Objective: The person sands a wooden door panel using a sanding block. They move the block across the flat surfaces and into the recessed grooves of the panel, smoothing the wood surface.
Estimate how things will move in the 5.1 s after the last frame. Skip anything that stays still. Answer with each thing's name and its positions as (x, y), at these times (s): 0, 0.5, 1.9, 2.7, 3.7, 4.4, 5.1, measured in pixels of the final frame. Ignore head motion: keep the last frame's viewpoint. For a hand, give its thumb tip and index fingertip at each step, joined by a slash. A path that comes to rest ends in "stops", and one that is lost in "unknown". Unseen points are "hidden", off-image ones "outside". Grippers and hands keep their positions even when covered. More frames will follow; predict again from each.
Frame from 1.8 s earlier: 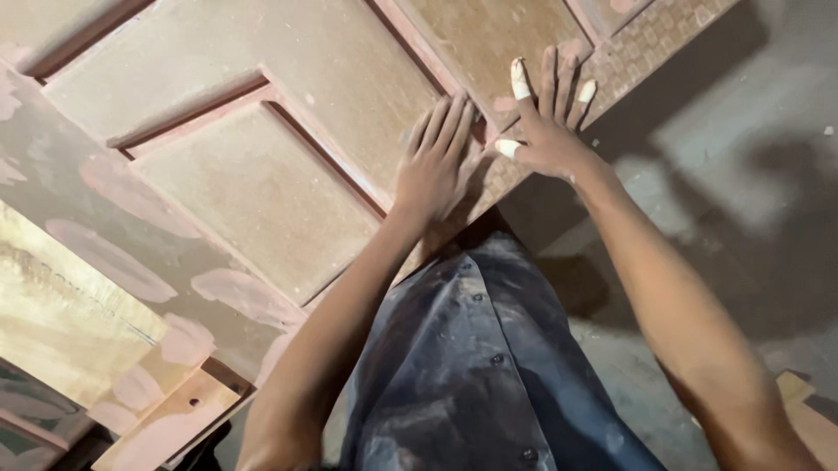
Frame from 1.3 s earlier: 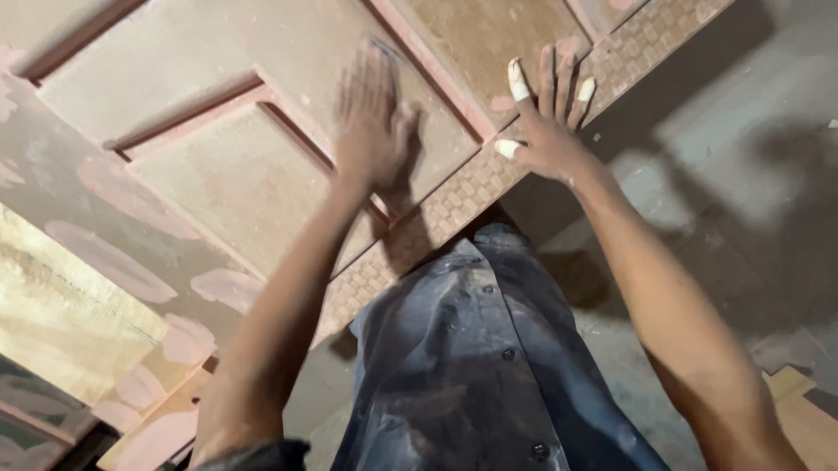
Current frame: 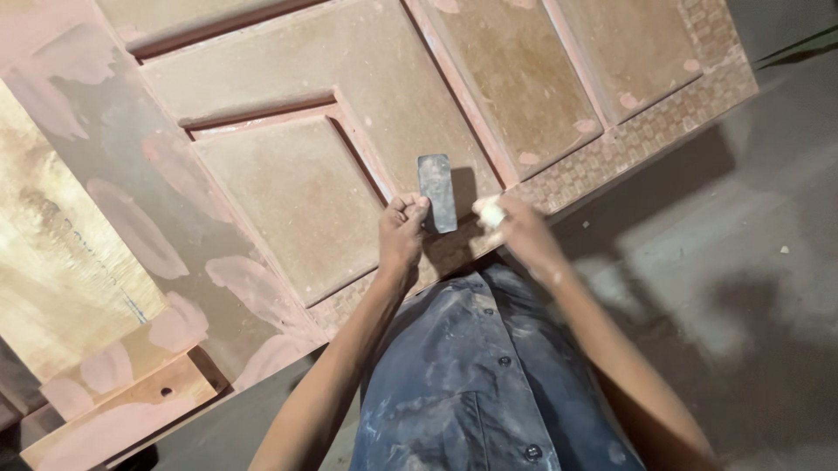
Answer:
small gray sandpaper piece: (436, 192) (545, 236) (468, 253) (428, 225) (414, 221) (399, 218) (419, 224)
left hand: (426, 198)/(427, 206) (450, 206)/(463, 216) (437, 239)/(443, 241) (400, 251)/(392, 243) (401, 248)/(400, 241) (402, 245)/(398, 236) (401, 248)/(392, 239)
right hand: (485, 214)/(474, 207) (563, 251)/(556, 255) (486, 264)/(486, 259) (447, 244)/(423, 234) (438, 237)/(420, 227) (431, 232)/(414, 224) (441, 239)/(416, 229)

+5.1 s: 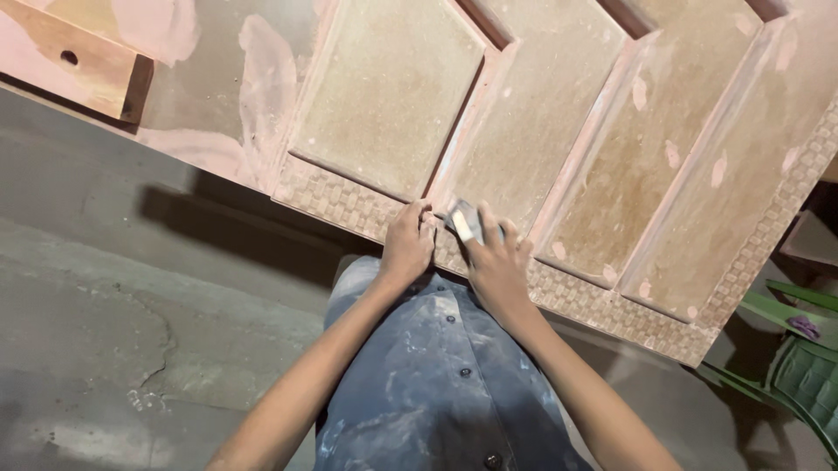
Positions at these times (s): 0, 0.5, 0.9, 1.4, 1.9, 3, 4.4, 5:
small gray sandpaper piece: (465, 220) (449, 210) (466, 208) (451, 202) (469, 213) (492, 114) (528, 78) (511, 169)
left hand: (428, 216)/(428, 202) (431, 219)/(428, 203) (428, 220)/(429, 204) (429, 221)/(430, 203) (431, 219)/(429, 201) (439, 225)/(438, 205) (467, 221)/(470, 196) (476, 211)/(477, 178)
right hand: (466, 248)/(459, 220) (457, 241)/(454, 216) (475, 242)/(466, 218) (463, 240)/(457, 214) (472, 245)/(461, 215) (504, 144)/(491, 119) (533, 119)/(525, 101) (483, 195)/(506, 156)

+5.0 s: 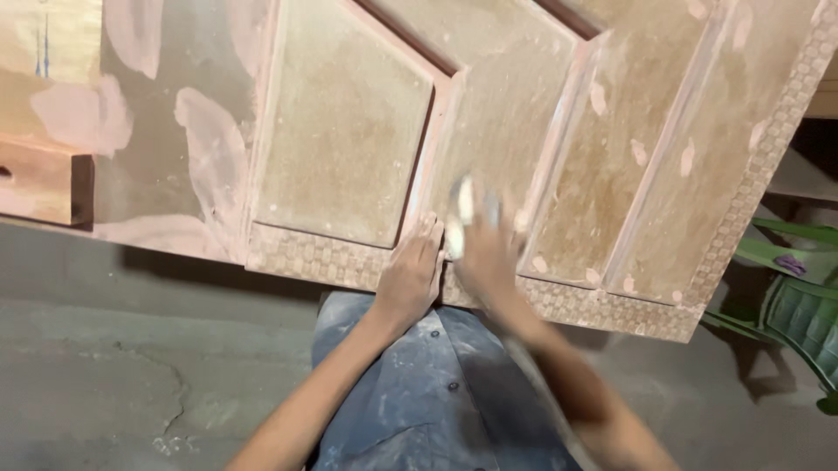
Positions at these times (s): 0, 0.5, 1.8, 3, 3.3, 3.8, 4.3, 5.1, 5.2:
small gray sandpaper piece: (471, 203) (505, 65) outside (574, 223) (505, 265) (578, 344) (645, 430) (534, 392) (538, 377)
left hand: (443, 255)/(439, 222) (485, 243)/(476, 193) (389, 112)/(352, 63) (448, 144)/(478, 149) (475, 158)/(532, 143) (472, 208)/(508, 213) (506, 234)/(520, 241) (534, 364)/(533, 359) (542, 363)/(545, 347)
right hand: (449, 231)/(464, 191) (486, 105)/(505, 71) (430, 19)/outside (609, 269)/(596, 259) (515, 254)/(511, 270) (606, 353)/(601, 358) (615, 388)/(614, 394) (543, 397)/(549, 364) (547, 370)/(554, 344)

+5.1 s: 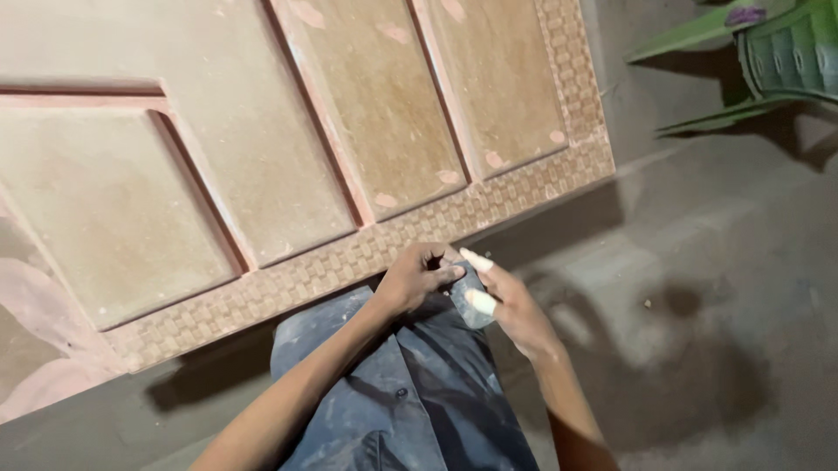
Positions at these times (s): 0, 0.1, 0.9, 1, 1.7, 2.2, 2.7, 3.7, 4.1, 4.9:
small gray sandpaper piece: (471, 296) (472, 281) (498, 229) (499, 223) (521, 204) (514, 202) (524, 206) (552, 207) (499, 234) (477, 230)
left hand: (460, 272)/(460, 268) (461, 265)/(460, 250) (426, 229)/(420, 214) (427, 231)/(422, 215) (424, 238)/(417, 218) (428, 243)/(422, 220) (423, 243)/(420, 218) (426, 252)/(426, 220) (424, 263)/(433, 222) (422, 269)/(432, 223)
right hand: (472, 295)/(464, 262) (476, 269)/(472, 242) (485, 242)/(476, 207) (483, 242)/(475, 208) (506, 223)/(500, 192) (499, 224)/(493, 192) (505, 220)/(495, 191) (530, 216)/(530, 185) (480, 247)/(473, 217) (463, 242)/(452, 218)

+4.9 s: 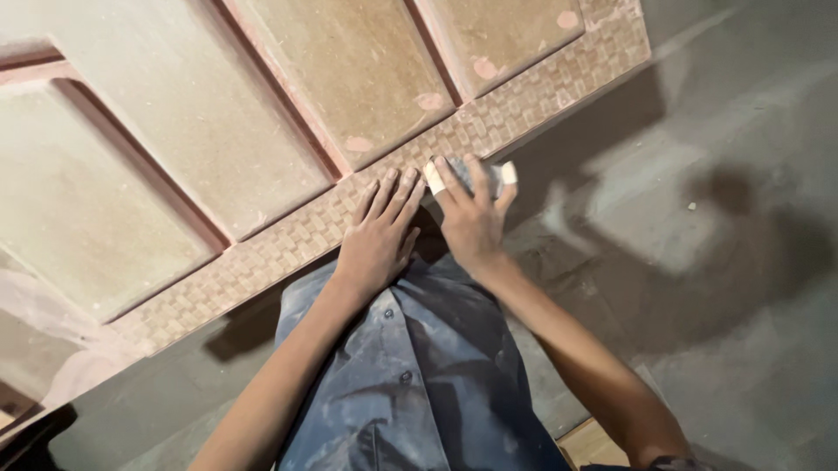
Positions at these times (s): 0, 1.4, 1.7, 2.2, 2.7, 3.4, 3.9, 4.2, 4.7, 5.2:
small gray sandpaper piece: (477, 177) (489, 166) (477, 159) (452, 152) (459, 208) (407, 187) (354, 215) (226, 260) (325, 247) (348, 269)
left hand: (417, 232)/(420, 180) (410, 239)/(405, 177) (416, 237)/(404, 176) (416, 242)/(405, 183) (389, 245)/(367, 192) (326, 283)/(292, 240) (237, 317)/(193, 288) (209, 328)/(165, 296) (210, 335)/(170, 296) (242, 327)/(218, 284)
right hand: (462, 192)/(447, 167) (464, 190)/(440, 163) (458, 195)/(437, 178) (440, 188)/(422, 174) (478, 220)/(456, 217) (410, 217)/(376, 214) (355, 242)/(319, 234) (239, 290)/(203, 288) (325, 268)/(298, 238) (341, 271)/(331, 247)

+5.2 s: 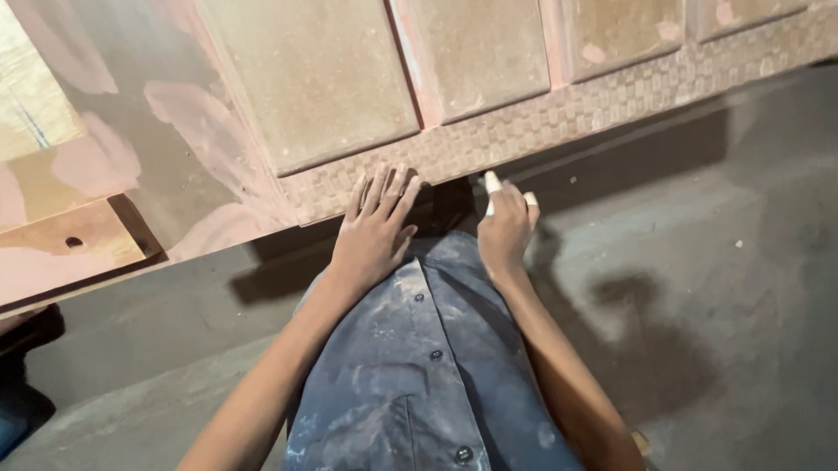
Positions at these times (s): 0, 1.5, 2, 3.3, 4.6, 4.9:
small gray sandpaper piece: (504, 203) (479, 185) (480, 199) (409, 175) (394, 202) (395, 206)
left hand: (412, 230)/(414, 178) (488, 177)/(477, 188) (489, 194)/(478, 203) (420, 168)/(413, 181) (399, 192)/(396, 201) (398, 195)/(391, 200)
right hand: (495, 203)/(493, 177) (557, 123)/(553, 109) (551, 121)/(548, 109) (542, 119)/(545, 103) (535, 112)/(546, 107) (531, 113)/(543, 108)

